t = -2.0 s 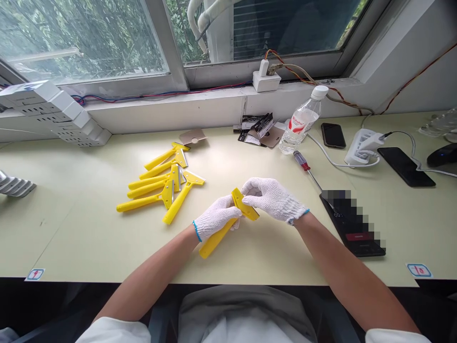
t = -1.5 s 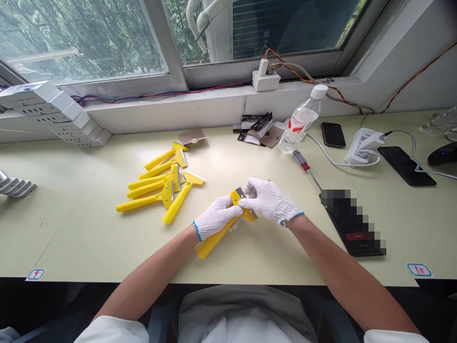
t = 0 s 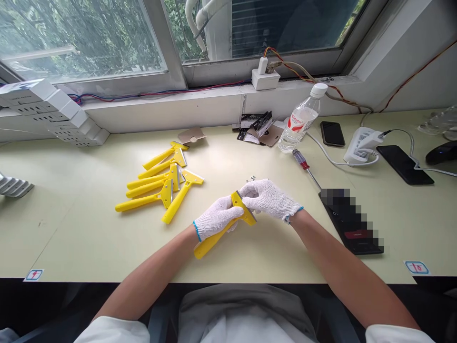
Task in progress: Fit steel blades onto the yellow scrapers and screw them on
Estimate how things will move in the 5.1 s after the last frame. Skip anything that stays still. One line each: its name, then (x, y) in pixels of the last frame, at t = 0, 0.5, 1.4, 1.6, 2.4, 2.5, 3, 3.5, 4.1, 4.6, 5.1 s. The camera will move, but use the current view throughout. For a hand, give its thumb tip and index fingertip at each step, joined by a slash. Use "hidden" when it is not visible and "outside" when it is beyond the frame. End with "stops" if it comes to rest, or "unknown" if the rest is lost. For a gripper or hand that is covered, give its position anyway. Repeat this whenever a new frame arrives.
yellow scraper: (223, 228) (224, 228) (224, 227) (224, 227) (225, 229) (224, 230) (224, 231) (224, 230) (224, 231) (234, 211) (229, 207)
steel scraper blade: (247, 207) (249, 207) (247, 206) (248, 206) hidden hidden hidden hidden hidden (254, 201) (246, 194)
left hand: (248, 211)/(246, 214) (248, 212)/(247, 215) (245, 211)/(243, 218) (244, 212)/(244, 218) (244, 213)/(243, 218) (245, 212)/(242, 219) (242, 216)/(242, 222) (242, 217)/(243, 222) (242, 217)/(245, 221) (235, 215)/(242, 192) (230, 209)/(239, 192)
right hand: (245, 203)/(237, 200) (247, 205)/(240, 202) (268, 181)/(266, 179) (258, 183)/(260, 183) (242, 196)/(237, 199) (242, 199)/(239, 204) (244, 199)/(242, 191) (245, 202)/(238, 195) (241, 204)/(238, 202) (246, 183)/(247, 190) (252, 176)/(253, 169)

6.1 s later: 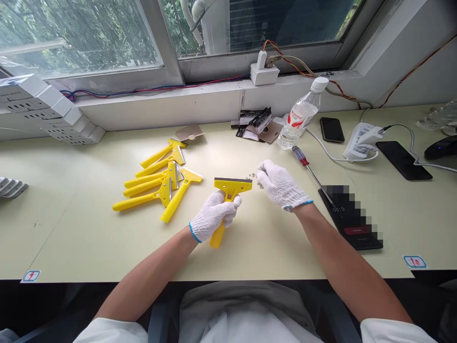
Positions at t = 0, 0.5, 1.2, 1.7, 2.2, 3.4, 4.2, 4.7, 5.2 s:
steel scraper blade: (233, 180) (230, 178) (221, 174) (220, 173) (222, 175) (236, 188) (238, 186) stops
left hand: (240, 211)/(236, 206) (235, 210)/(236, 203) (233, 199)/(230, 193) (233, 198)/(229, 190) (234, 200)/(231, 192) (235, 210)/(242, 205) (235, 211)/(240, 209) (243, 213)/(241, 207) (243, 213)/(243, 209)

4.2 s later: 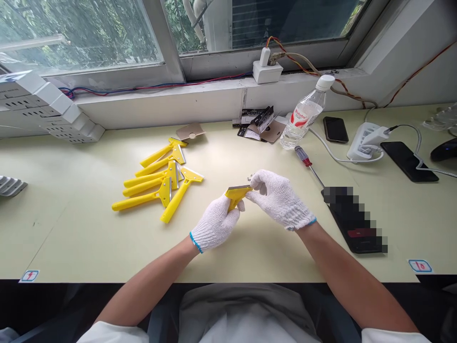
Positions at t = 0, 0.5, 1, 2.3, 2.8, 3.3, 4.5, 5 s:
yellow scraper: (231, 207) (227, 215) (229, 214) (227, 214) (226, 215) (221, 211) stops
steel scraper blade: (239, 187) (237, 185) (239, 185) (234, 183) (232, 184) (226, 181) stops
screwdriver with red and clear handle: (311, 167) (308, 167) hidden (291, 178) (287, 178) (286, 181) stops
left hand: (236, 212)/(241, 210) (244, 214)/(242, 209) (244, 215)/(244, 210) (241, 213)/(240, 206) (239, 213)/(239, 207) (233, 209)/(232, 203) stops
right hand: (247, 193)/(252, 189) (297, 166)/(302, 161) unknown

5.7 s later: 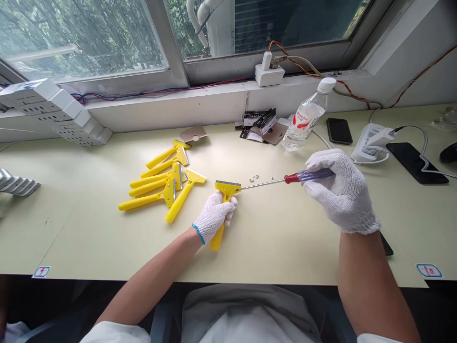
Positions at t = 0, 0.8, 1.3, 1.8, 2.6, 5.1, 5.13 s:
yellow scraper: (223, 212) (221, 212) (221, 211) (222, 211) (221, 212) (229, 218) (229, 218)
steel scraper blade: (228, 182) (227, 182) (227, 182) (227, 182) (226, 183) (240, 190) (240, 190)
left hand: (234, 210)/(232, 204) (233, 211)/(233, 205) (233, 211)/(232, 205) (233, 210)/(233, 204) (234, 211)/(232, 204) (240, 208)/(240, 211) (240, 208)/(240, 211)

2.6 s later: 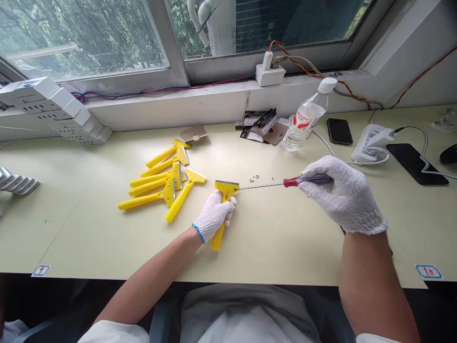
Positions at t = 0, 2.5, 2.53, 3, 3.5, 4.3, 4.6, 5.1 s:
yellow scraper: (222, 212) (230, 218) stops
steel scraper blade: (227, 182) (241, 190) (241, 190) (241, 190) (239, 188) (243, 193) (241, 190) (240, 189)
screwdriver with red and clear handle: (285, 183) hidden hidden (290, 174) stops
left hand: (235, 211)/(233, 203) (241, 207)/(241, 210) (241, 207)/(241, 211) (241, 208)/(242, 212) (241, 208)/(239, 214) (242, 214)/(239, 224) (243, 209)/(241, 215) (240, 209)/(237, 215)

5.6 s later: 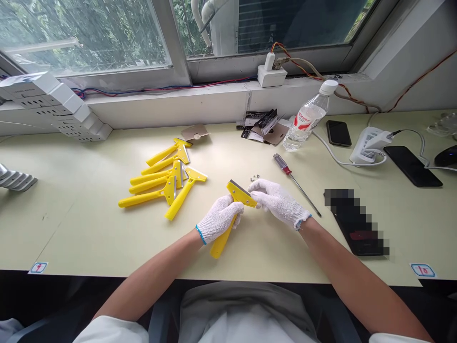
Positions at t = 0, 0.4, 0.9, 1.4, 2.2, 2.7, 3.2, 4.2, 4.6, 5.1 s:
yellow scraper: (229, 216) (232, 210) (233, 207) (228, 215) (231, 213) (231, 216) (231, 216) (232, 218) stops
left hand: (242, 207)/(240, 216) (238, 213)/(236, 187) (235, 209)/(249, 197) (240, 209)/(238, 197) (241, 205)/(236, 194) (245, 207)/(241, 196) (244, 207)/(239, 197) (245, 210)/(242, 198) (247, 211)/(246, 200) (246, 211)/(248, 200)
right hand: (250, 194)/(249, 194) (250, 198)/(252, 201) (261, 178)/(259, 184) (251, 185)/(254, 183) (267, 181)/(258, 181) (254, 189)/(245, 188) (254, 190)/(251, 191) (249, 195)/(247, 196) (253, 198)/(249, 199) (254, 197)/(251, 197)

